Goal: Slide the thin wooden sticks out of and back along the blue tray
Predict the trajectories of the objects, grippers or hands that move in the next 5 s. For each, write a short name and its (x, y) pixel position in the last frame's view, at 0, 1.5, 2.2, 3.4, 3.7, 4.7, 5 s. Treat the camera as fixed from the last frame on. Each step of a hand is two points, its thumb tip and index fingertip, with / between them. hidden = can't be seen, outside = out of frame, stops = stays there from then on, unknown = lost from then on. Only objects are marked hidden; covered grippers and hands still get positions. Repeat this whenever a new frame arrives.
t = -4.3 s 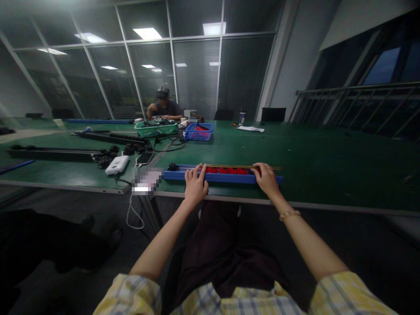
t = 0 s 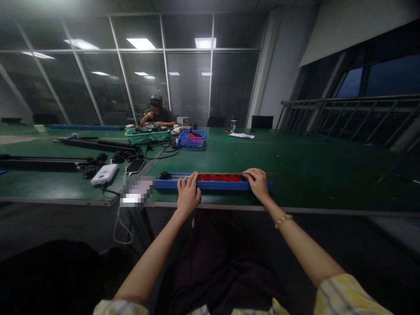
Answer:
right hand: (245, 173)/(243, 175) (239, 169)/(237, 172) (242, 169)/(239, 171) (244, 170)/(240, 170) (261, 172)/(259, 169) (259, 176)/(258, 176) (260, 176)/(258, 176)

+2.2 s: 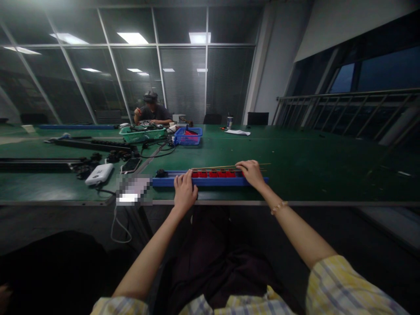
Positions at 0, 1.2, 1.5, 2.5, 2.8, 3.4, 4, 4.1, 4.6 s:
right hand: (238, 165)/(235, 167) (240, 166)/(236, 166) (257, 168)/(255, 165) (255, 172)/(254, 172) (256, 172)/(254, 172) stops

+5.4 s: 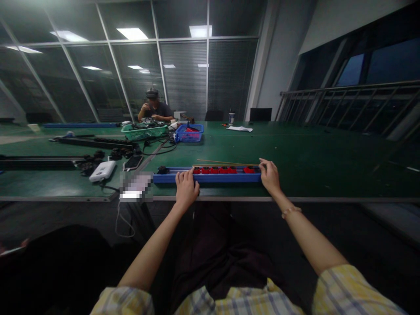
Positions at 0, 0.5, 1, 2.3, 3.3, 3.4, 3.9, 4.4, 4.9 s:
thin wooden stick: (230, 163) (237, 154) (265, 148) (268, 169) (273, 170) stops
right hand: (261, 166)/(259, 167) (269, 164)/(267, 164) (287, 162)/(285, 162) (290, 177)/(290, 179) (279, 167)/(276, 164) (268, 166)/(264, 164) (248, 170)/(247, 169) (249, 170)/(246, 169) (244, 173)/(240, 168)

